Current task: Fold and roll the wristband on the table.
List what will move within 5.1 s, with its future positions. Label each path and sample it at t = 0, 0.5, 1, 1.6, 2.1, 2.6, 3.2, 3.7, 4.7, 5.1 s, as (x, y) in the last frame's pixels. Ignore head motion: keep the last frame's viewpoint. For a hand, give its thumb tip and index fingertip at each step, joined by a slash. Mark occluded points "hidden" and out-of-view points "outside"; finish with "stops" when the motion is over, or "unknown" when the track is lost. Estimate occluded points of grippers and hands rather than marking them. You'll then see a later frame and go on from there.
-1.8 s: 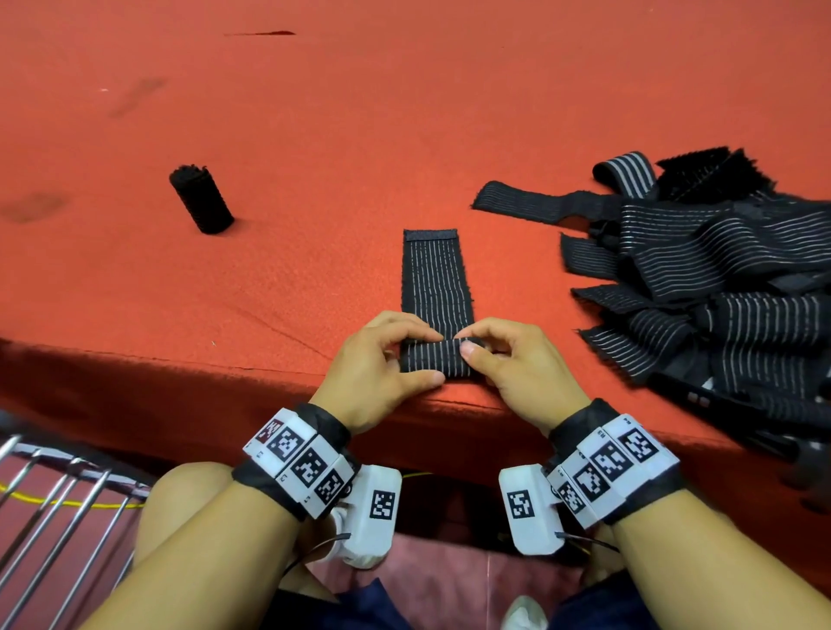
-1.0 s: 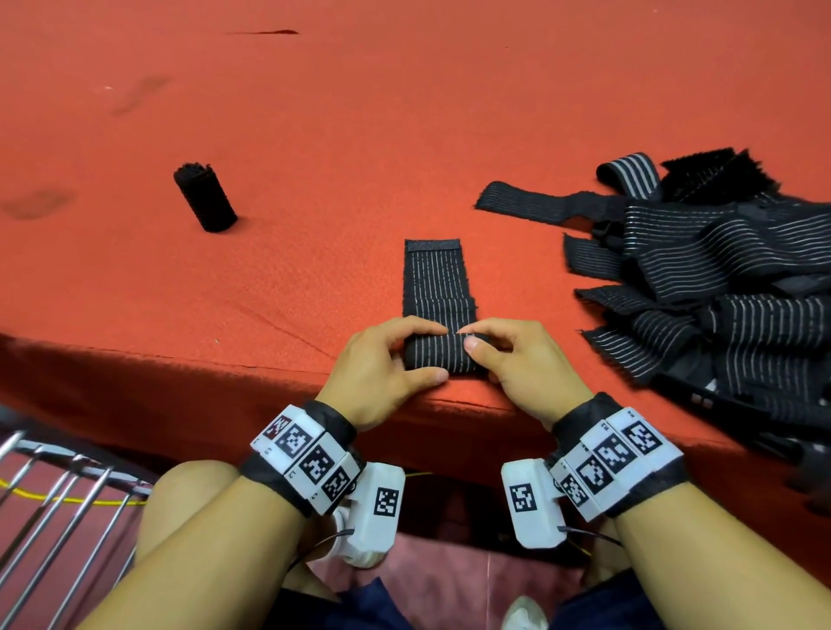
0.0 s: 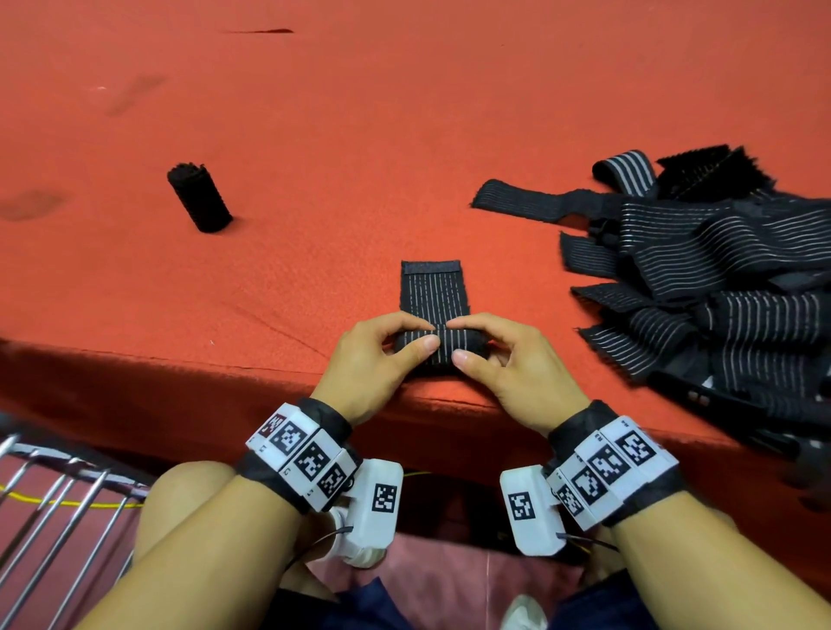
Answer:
black striped wristband: (436, 322) (439, 326) (442, 335) (443, 343) (442, 340) (449, 334) (450, 333) (449, 340) (208, 235) (176, 215)
left hand: (436, 340)/(435, 332) (440, 347)/(439, 337) (445, 361)/(439, 327) (441, 358)/(434, 326) (447, 366)/(432, 310) (447, 348)/(437, 322) (446, 342)/(439, 334) (449, 356)/(422, 359) (189, 280)/(168, 224) (155, 247)/(154, 202)
right hand: (454, 355)/(448, 329) (450, 357)/(451, 315) (459, 330)/(450, 334) (461, 328)/(453, 337) (458, 333)/(456, 328) (458, 357)/(456, 316) (457, 343)/(456, 321) (448, 336)/(450, 335) (202, 293)/(187, 228) (176, 262)/(160, 212)

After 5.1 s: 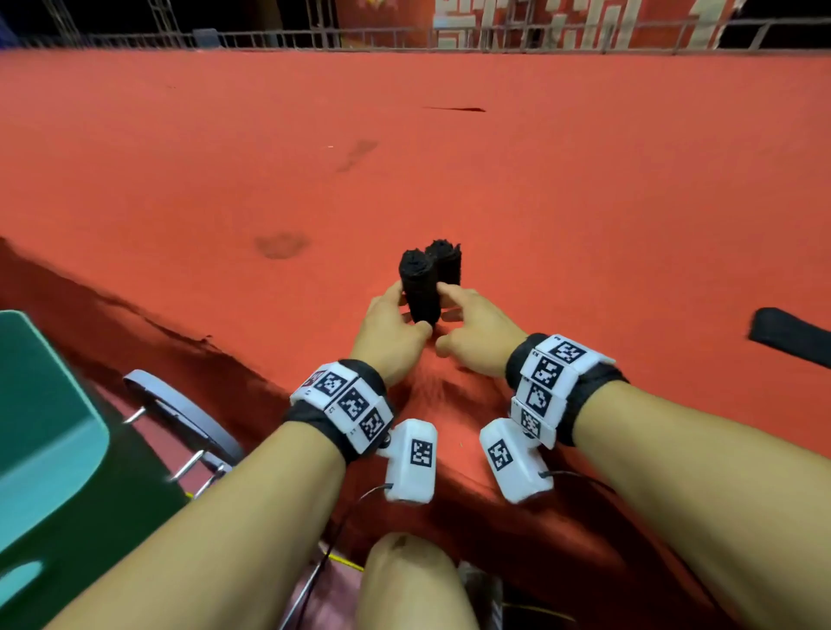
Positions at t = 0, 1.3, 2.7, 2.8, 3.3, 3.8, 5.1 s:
left hand: (429, 330)/(428, 282) (522, 343)/(513, 349) outside outside outside outside outside
right hand: (438, 346)/(427, 291) (553, 367)/(553, 322) outside outside outside outside outside

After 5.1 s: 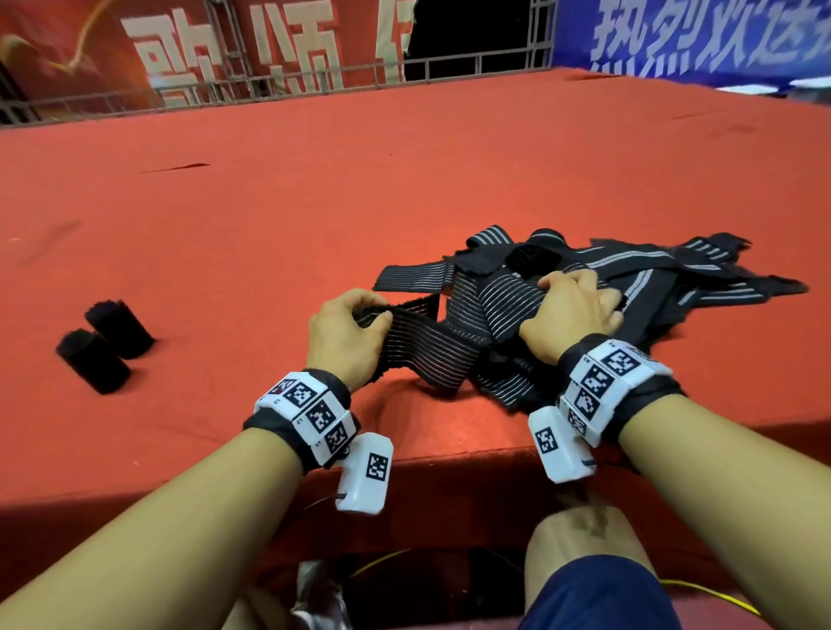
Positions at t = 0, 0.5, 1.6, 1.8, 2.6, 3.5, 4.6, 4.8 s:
black striped wristband: (422, 344) (386, 330) (365, 361) (376, 359) (393, 342) (368, 407) (377, 458) (377, 458)
left hand: (386, 314)/(389, 308) (354, 310)/(366, 310) (325, 320)/(323, 326) (324, 331)/(322, 324) (366, 346)/(345, 317) (349, 348)/(337, 373) (403, 342)/(396, 319) (468, 335)/(466, 311)
right hand: (533, 324)/(537, 287) (457, 366)/(456, 353) (386, 336)/(380, 308) (399, 314)/(379, 306) (389, 292)/(400, 307) (379, 276)/(388, 293) (427, 333)/(432, 319) (495, 306)/(497, 293)

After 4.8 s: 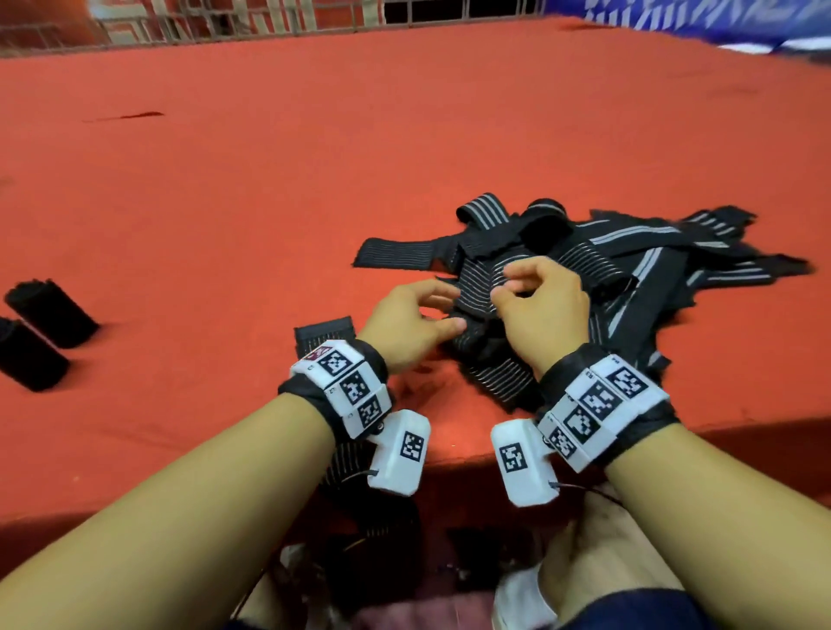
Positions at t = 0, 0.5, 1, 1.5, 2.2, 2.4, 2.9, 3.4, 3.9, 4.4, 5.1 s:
black striped wristband: (486, 283) (549, 285) (566, 238) (516, 252) (359, 258) (303, 275) (210, 413) hidden hidden hidden (308, 461)
left hand: (462, 323)/(460, 296) (516, 300)/(510, 282) (508, 244)/(515, 232) (466, 238)/(475, 228) (350, 239)/(359, 212) (277, 265)/(293, 239) (196, 295)/(227, 267) (192, 275)/(174, 245) (118, 288)/(171, 205) (234, 331)/(218, 260) (290, 347)/(291, 352)
right hand: (495, 292)/(497, 277) (523, 331)/(517, 319) (511, 298)/(534, 275) (522, 266)/(543, 270) (414, 244)/(407, 273) (430, 251)/(410, 257) (335, 254)/(301, 231) (243, 225)/(236, 233) (128, 155)/(164, 197) (135, 292)/(239, 276) (358, 336)/(350, 350)

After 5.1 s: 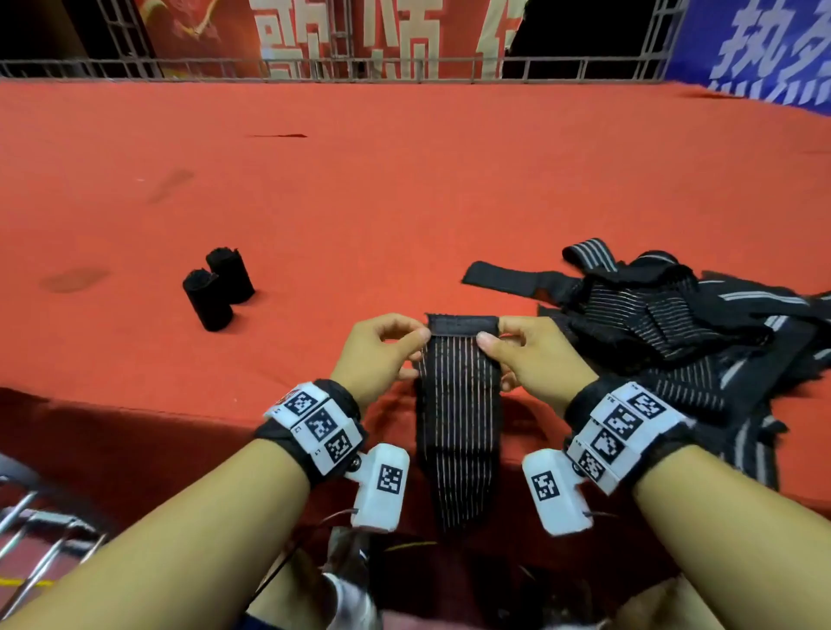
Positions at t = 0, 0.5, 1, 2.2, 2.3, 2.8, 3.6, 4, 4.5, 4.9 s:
black striped wristband: (461, 409) (455, 419) (451, 408) (442, 398) (444, 398) (443, 401) (447, 405) (448, 399) (454, 399) (444, 382)
left hand: (423, 333)/(425, 336) (421, 333)/(411, 328) (418, 329)/(420, 329) (404, 303)/(415, 310) (410, 305)/(419, 308) (415, 319)/(416, 315) (414, 341)/(409, 312) (436, 379)/(420, 344) (451, 396)/(420, 364) (442, 389)/(413, 343)
right hand: (480, 336)/(471, 346) (467, 336)/(484, 344) (462, 325)/(456, 330) (450, 341)/(455, 344) (450, 338)/(456, 342) (449, 329)/(453, 339) (459, 338)/(468, 333) (454, 339)/(463, 339) (465, 408)/(475, 359) (463, 377)/(482, 332)

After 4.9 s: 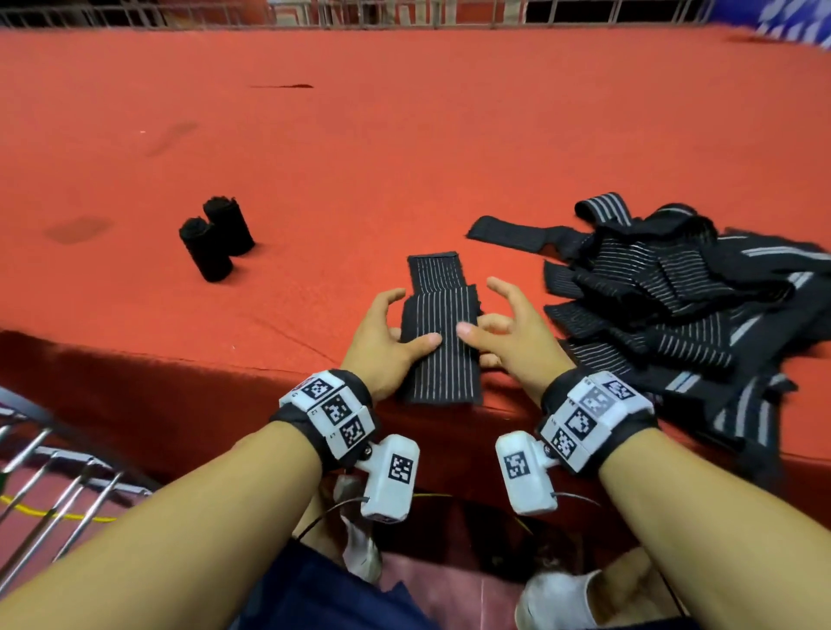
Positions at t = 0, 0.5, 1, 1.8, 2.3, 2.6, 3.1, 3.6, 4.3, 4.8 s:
black striped wristband: (440, 333) (446, 321) (443, 313) (456, 312) (451, 317) (449, 316) (448, 319) stops
left hand: (437, 339)/(409, 293) (450, 347)/(421, 287) (431, 337)/(416, 282) (448, 320)/(442, 338) (453, 344)/(449, 324) (454, 342)/(445, 345) (454, 367)/(449, 337) (452, 355)/(456, 340) (456, 353)/(456, 335) (459, 354)/(455, 328)
right hand: (459, 328)/(482, 283) (460, 345)/(483, 301) (450, 376)/(453, 355) (474, 340)/(486, 310) (465, 343)/(463, 337) (469, 345)/(467, 339) (468, 351)/(472, 338) (467, 345)/(469, 353) (486, 346)/(489, 330) (480, 346)/(482, 332)

